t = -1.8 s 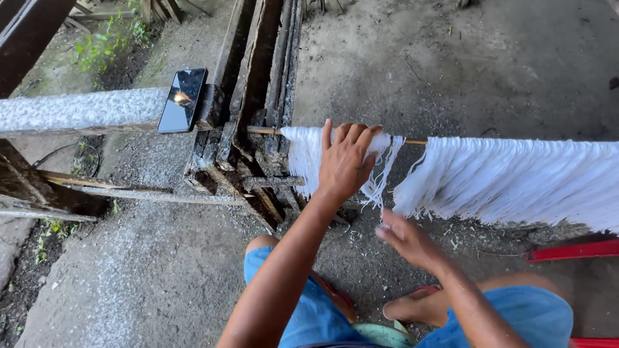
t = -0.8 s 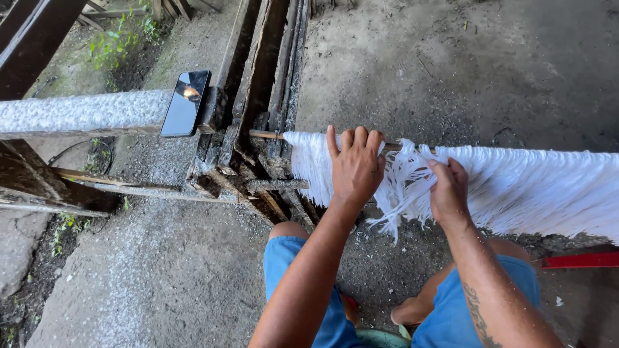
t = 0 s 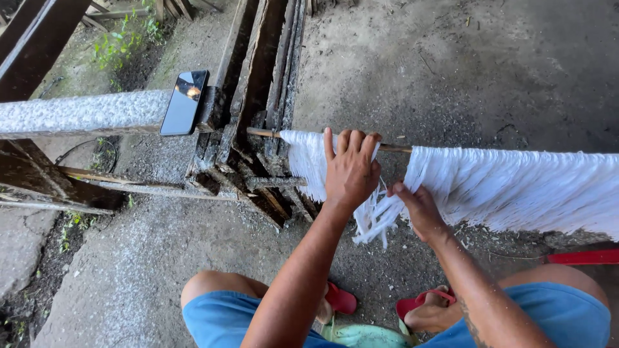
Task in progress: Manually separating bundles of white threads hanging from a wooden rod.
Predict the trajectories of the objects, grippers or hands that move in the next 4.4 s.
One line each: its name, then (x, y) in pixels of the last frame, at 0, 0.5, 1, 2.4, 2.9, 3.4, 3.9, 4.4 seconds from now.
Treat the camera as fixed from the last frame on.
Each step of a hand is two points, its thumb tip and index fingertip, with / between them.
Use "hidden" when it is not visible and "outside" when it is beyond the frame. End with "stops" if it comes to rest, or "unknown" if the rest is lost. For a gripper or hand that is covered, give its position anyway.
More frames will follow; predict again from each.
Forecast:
bundle of white threads: (392, 198) (412, 203) (433, 220) (409, 214) (405, 211) (413, 208) (404, 211) (407, 212)
left hand: (372, 163)/(376, 140) (394, 234)/(398, 222) (360, 218)/(380, 201) (403, 248)/(398, 246) (398, 249)/(398, 245) (418, 240)/(412, 238) (403, 235)/(401, 238) (413, 259)/(407, 261)
right hand: (395, 184)/(389, 191) (400, 233)/(396, 236) (426, 271)/(410, 276) (420, 248)/(420, 246) (419, 242)/(420, 244) (410, 249)/(415, 248) (418, 244)/(419, 246) (414, 243)/(412, 246)

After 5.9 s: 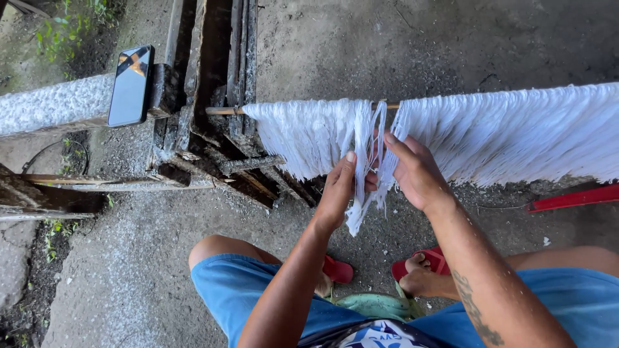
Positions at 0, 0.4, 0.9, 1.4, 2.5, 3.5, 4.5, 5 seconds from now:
bundle of white threads: (372, 159) (380, 142) (388, 143) (382, 162) (381, 164) (405, 169) (403, 173) (401, 175)
left hand: (351, 154)/(372, 161) (356, 127)/(355, 132) (378, 115)/(378, 122) (371, 143)/(364, 143) (370, 221)/(384, 232) (373, 188)/(378, 192) (350, 202)/(353, 198) (396, 219)/(394, 215)
right hand: (387, 137)/(383, 142) (399, 115)/(400, 108) (398, 121)/(403, 123) (379, 150)/(374, 160) (393, 171)/(384, 180) (399, 199)/(398, 203) (409, 230)/(401, 208) (390, 225)/(389, 224)

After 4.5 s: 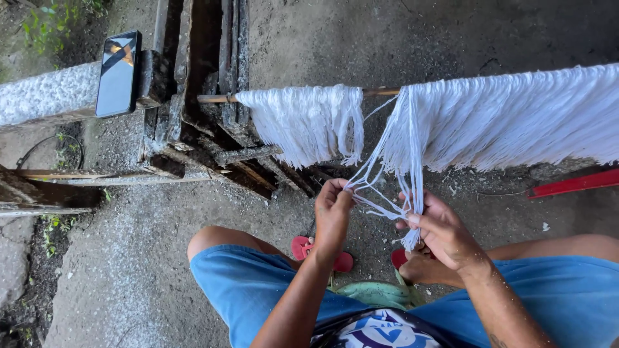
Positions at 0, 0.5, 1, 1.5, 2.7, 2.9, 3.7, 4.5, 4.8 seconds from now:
bundle of white threads: (401, 159) (399, 162) (400, 160) (398, 160) (408, 159) (406, 160) (406, 157) (398, 159) (410, 145)
left hand: (347, 191)/(351, 187) (395, 207)/(392, 203) (388, 202)/(385, 205) (383, 204)/(381, 206) (383, 198)/(382, 201) (354, 194)/(357, 197) (352, 204)/(353, 207) (373, 215)/(368, 218) (396, 245)/(391, 253)
right hand: (408, 217)/(400, 196) (388, 213)/(387, 212) (389, 197)/(387, 195) (388, 194)/(386, 192) (392, 193)/(393, 196) (415, 191)/(412, 192) (394, 192)/(392, 199) (383, 196)/(378, 203) (422, 174)/(416, 180)

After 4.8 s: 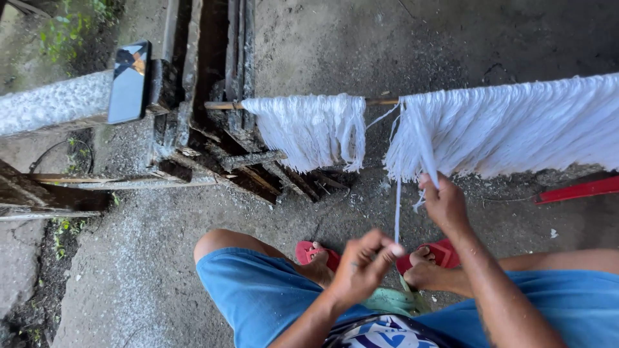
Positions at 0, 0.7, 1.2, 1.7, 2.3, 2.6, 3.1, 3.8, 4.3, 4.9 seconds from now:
bundle of white threads: (414, 150) (381, 118) (373, 141) (393, 152) (390, 166) (394, 173) (394, 155) (397, 158) (403, 139) (398, 160)
left hand: (400, 249)/(396, 258) (348, 116)/(350, 86) (366, 128)/(349, 103) (336, 128)/(346, 101) (374, 177)/(373, 164) (377, 164)/(387, 170) (380, 171)/(381, 165) (380, 197)/(389, 203) (334, 177)/(345, 193) (415, 192)/(407, 195)
right hand: (426, 179)/(420, 185) (348, 117)/(355, 93) (371, 125)/(364, 134) (392, 187)/(376, 199) (379, 224)/(373, 224) (392, 227)/(375, 240) (397, 178)/(398, 174) (422, 188)/(409, 194) (456, 170)/(450, 188) (409, 209)/(407, 206)

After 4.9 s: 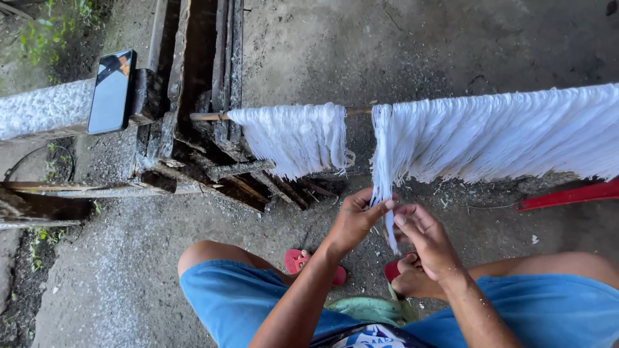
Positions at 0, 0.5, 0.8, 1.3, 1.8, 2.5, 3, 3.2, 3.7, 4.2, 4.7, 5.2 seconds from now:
bundle of white threads: (384, 169) (385, 164) (381, 168) (382, 170) (382, 170) (379, 153) (375, 178) (378, 174) (382, 176) stops
left hand: (401, 202)/(393, 204) (379, 201)/(378, 204) (358, 194)/(363, 197) (376, 210)/(374, 217) (380, 211)/(373, 210) (331, 197)/(333, 205) (369, 210)/(378, 202) (370, 208)/(381, 220) (370, 216)/(369, 216) (369, 235)/(366, 237) (363, 226)/(362, 228) (369, 236)/(370, 236)
right hand: (395, 218)/(393, 215) (404, 193)/(406, 196) (411, 198)/(408, 197) (387, 211)/(382, 208) (390, 206)/(385, 204) (434, 191)/(428, 202) (392, 247)/(386, 233) (380, 199)/(373, 194) (381, 204)/(378, 206) (385, 221)/(384, 223) (400, 226)/(395, 226) (395, 218)/(380, 220)

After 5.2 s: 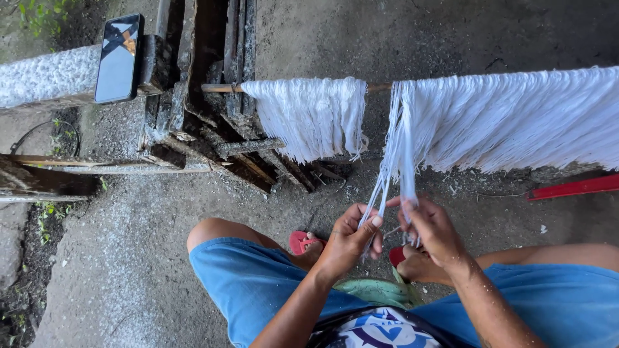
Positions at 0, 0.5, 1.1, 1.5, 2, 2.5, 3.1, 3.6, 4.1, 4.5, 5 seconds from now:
bundle of white threads: (399, 159) (402, 162) (403, 162) (401, 159) (401, 159) (398, 153) (407, 148) (398, 159) (399, 151) (390, 155) (389, 154)
left hand: (381, 218)/(380, 218) (369, 225)/(369, 224) (402, 208)/(400, 209) (385, 210)/(382, 213) (384, 209)/(384, 213) (393, 212)/(391, 212) (360, 216)/(372, 222) (376, 210)/(374, 220) (358, 229)/(357, 236) (359, 224)/(360, 230) (354, 231)/(363, 216)
right hand: (408, 201)/(391, 202) (414, 212)/(411, 215) (409, 218)/(410, 213) (414, 207)/(404, 199) (399, 186)/(402, 189) (381, 187)/(380, 186) (416, 182)/(409, 184) (380, 201)/(380, 208) (396, 191)/(400, 201) (376, 193)/(373, 202) (374, 191)/(366, 162)

